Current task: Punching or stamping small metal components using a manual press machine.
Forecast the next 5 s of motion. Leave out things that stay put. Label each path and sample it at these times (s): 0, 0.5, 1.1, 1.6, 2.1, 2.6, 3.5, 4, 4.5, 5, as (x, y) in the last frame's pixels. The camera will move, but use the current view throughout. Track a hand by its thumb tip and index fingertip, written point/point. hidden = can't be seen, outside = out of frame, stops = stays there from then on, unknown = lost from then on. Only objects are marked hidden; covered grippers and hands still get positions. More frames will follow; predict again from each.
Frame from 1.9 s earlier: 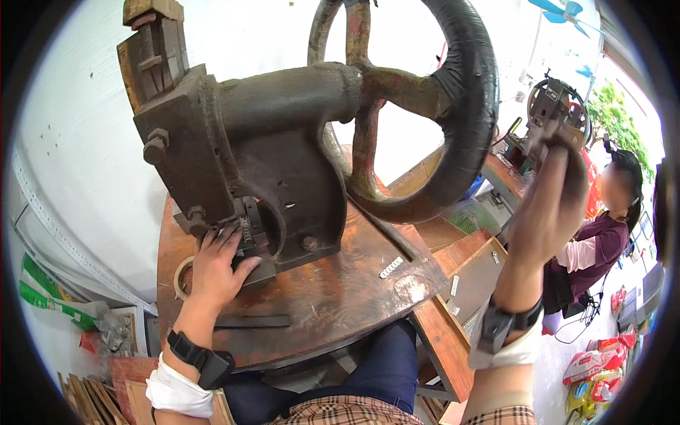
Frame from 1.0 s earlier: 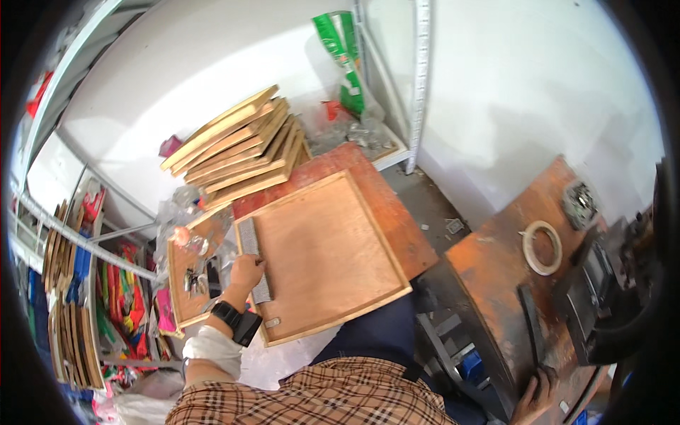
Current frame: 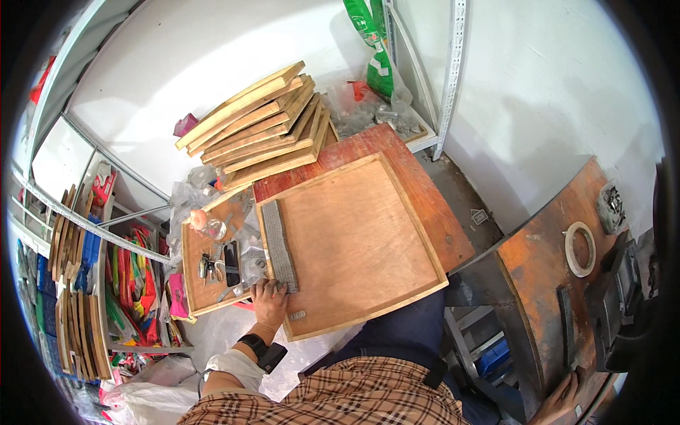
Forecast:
long dark flat metal bar: (567, 324) (567, 324) (567, 324) (567, 324) (581, 338) (580, 341) (580, 341) (580, 341) (580, 345) (561, 341)
bunch of metal watch band strips: (287, 286) (291, 291) (301, 291) (469, 276) (559, 338) (560, 339) (627, 273) (626, 273) (632, 272) (632, 272)
left hand: (286, 297)/(283, 285) (293, 300)/(287, 286) (297, 302)/(291, 286) (444, 286)/(455, 270) (540, 338)/(554, 325) (535, 340)/(555, 326) (616, 278)/(623, 263) (619, 267)/(624, 249) (564, 342)/(578, 335) (543, 337)/(560, 328)
right hand: (571, 371)/(572, 371) (571, 373)/(574, 373) (570, 380)/(574, 376) (554, 376)/(564, 372) (559, 364)/(579, 353) (541, 347)/(561, 327) (621, 298)/(623, 297) (620, 297)/(622, 298) (572, 365)/(599, 356) (561, 363)/(577, 352)

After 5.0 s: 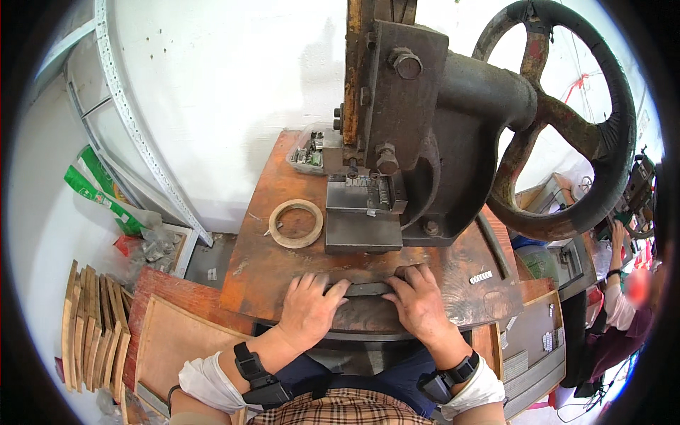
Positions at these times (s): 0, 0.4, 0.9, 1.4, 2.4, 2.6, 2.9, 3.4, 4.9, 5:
long dark flat metal bar: (363, 289) (310, 234) (347, 185) stops
left hand: (343, 305)/(346, 286) (302, 246)/(284, 230) (344, 194)/(329, 181) (339, 195)/(328, 178) (351, 188)/(338, 179) (351, 187)/(337, 178) (346, 188)/(331, 177) stops
right hand: (389, 297)/(389, 278) (416, 289)/(421, 270) stops

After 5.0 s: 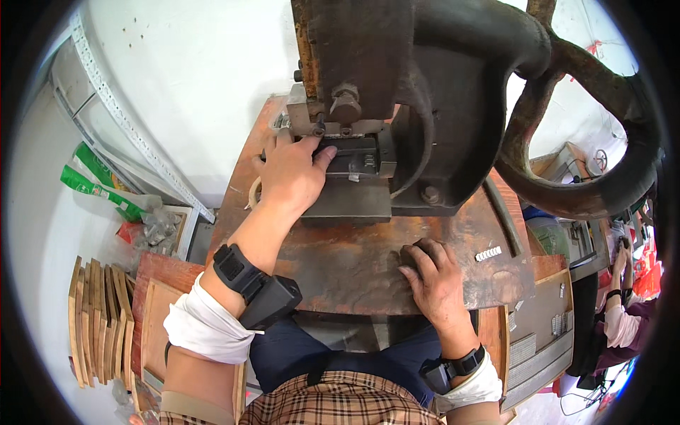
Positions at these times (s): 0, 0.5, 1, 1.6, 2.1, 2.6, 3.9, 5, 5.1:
long dark flat metal bar: (327, 145) (268, 178) (272, 262) hidden hidden (259, 263) stops
bunch of metal watch band strips: (344, 136) (344, 136) (344, 136) (350, 145) (352, 152) (306, 268) (336, 259) stops
single shiny watch band strip: hidden hidden hidden hidden hidden hidden (384, 251) (405, 299) (408, 293)
left hand: (327, 150)/(316, 143) (256, 188)/(247, 171) (277, 250)/(267, 226) (334, 160)/(340, 147) (347, 168)/(339, 144) (312, 281)/(300, 259) (383, 267)/(393, 251) (408, 299)/(413, 304) (407, 298)/(414, 301)
right hand: (404, 270)/(410, 248) (408, 270)/(415, 248) (405, 270)/(411, 250) (403, 271)/(408, 255) (402, 272)/(407, 256) (386, 229)/(385, 205) (393, 304)/(390, 286) (416, 300)/(415, 286) (414, 301)/(415, 286)

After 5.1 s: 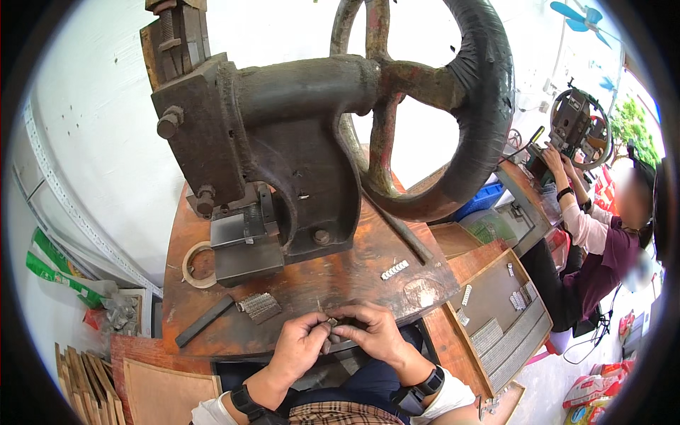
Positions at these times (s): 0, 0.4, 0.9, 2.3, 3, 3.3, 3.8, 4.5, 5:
single shiny watch band strip: (394, 270) (394, 270) (410, 272) hidden hidden hidden hidden hidden hidden
single shiny watch band strip: (331, 322) (348, 309) (370, 280) hidden (379, 278) stops
left hand: (329, 326)/(337, 327) (339, 315)/(342, 315) (351, 282)/(345, 268) (255, 230)/(249, 227) (265, 248)/(255, 225) (273, 232)/(252, 209) (272, 238)/(256, 210) (272, 320)/(253, 299) (274, 322)/(260, 299)
right hand: (336, 327)/(333, 314) (375, 301)/(377, 288) (414, 275)/(416, 270) (348, 294)/(351, 286) (348, 299)/(350, 291) (348, 298)/(350, 290) (348, 300)/(350, 292) (295, 317)/(285, 298) (283, 317)/(264, 293)

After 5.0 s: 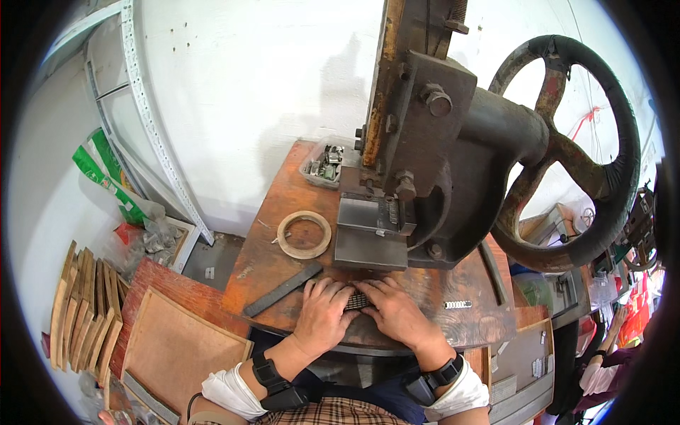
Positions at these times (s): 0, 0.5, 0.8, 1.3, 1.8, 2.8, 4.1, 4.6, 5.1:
long dark flat metal bar: (283, 289) (283, 289) (283, 289) (283, 289) (287, 289) (292, 289) (372, 208) (376, 208) (380, 209)
bunch of metal watch band strips: (356, 302) (356, 301) (358, 304) (374, 225) (374, 203) (374, 200) stops
left hand: (353, 313)/(351, 288) (354, 316)/(356, 285) (352, 313)/(348, 287) (367, 237)/(361, 215) (370, 215)/(362, 200) (290, 303)/(289, 281) (357, 204)/(349, 192) stops
right hand: (365, 312)/(357, 283) (363, 320)/(366, 283) (366, 316)/(362, 292) (379, 239)/(388, 217) (391, 223)/(388, 213) (392, 216)/(391, 211) (412, 286)/(411, 275) stops

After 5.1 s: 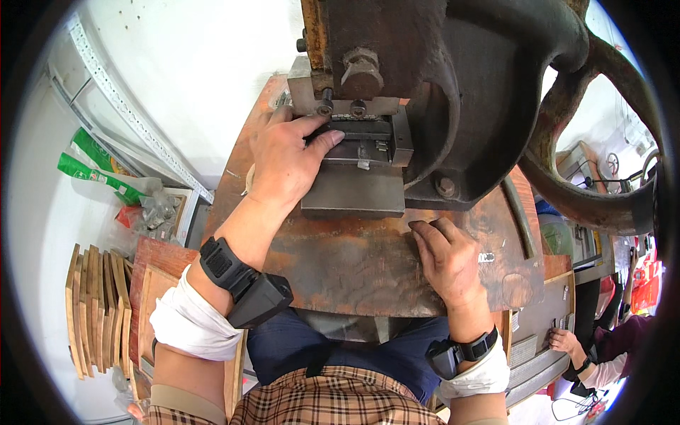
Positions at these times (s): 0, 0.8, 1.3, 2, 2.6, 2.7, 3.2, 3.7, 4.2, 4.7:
long dark flat metal bar: (340, 129) (330, 129) (327, 128) (325, 125) (322, 128) (324, 126) (324, 127) (325, 128) (314, 127) (312, 131)
left hand: (338, 134)/(324, 114) (334, 138)/(322, 122) (317, 137)/(307, 121) (318, 131)/(315, 123) (320, 135)/(317, 127) (321, 133)/(317, 126) (318, 136)/(322, 126) (325, 131)/(321, 129) (337, 133)/(327, 123) (332, 132)/(322, 117)
right hand: (420, 235)/(416, 225) (419, 235)/(417, 226) (415, 237)/(415, 227) (412, 236)/(412, 229) (384, 187)/(388, 158) (386, 179)/(389, 151) (395, 181)/(388, 148) (408, 187)/(388, 144) (418, 217)/(404, 174) (412, 227)/(395, 186)

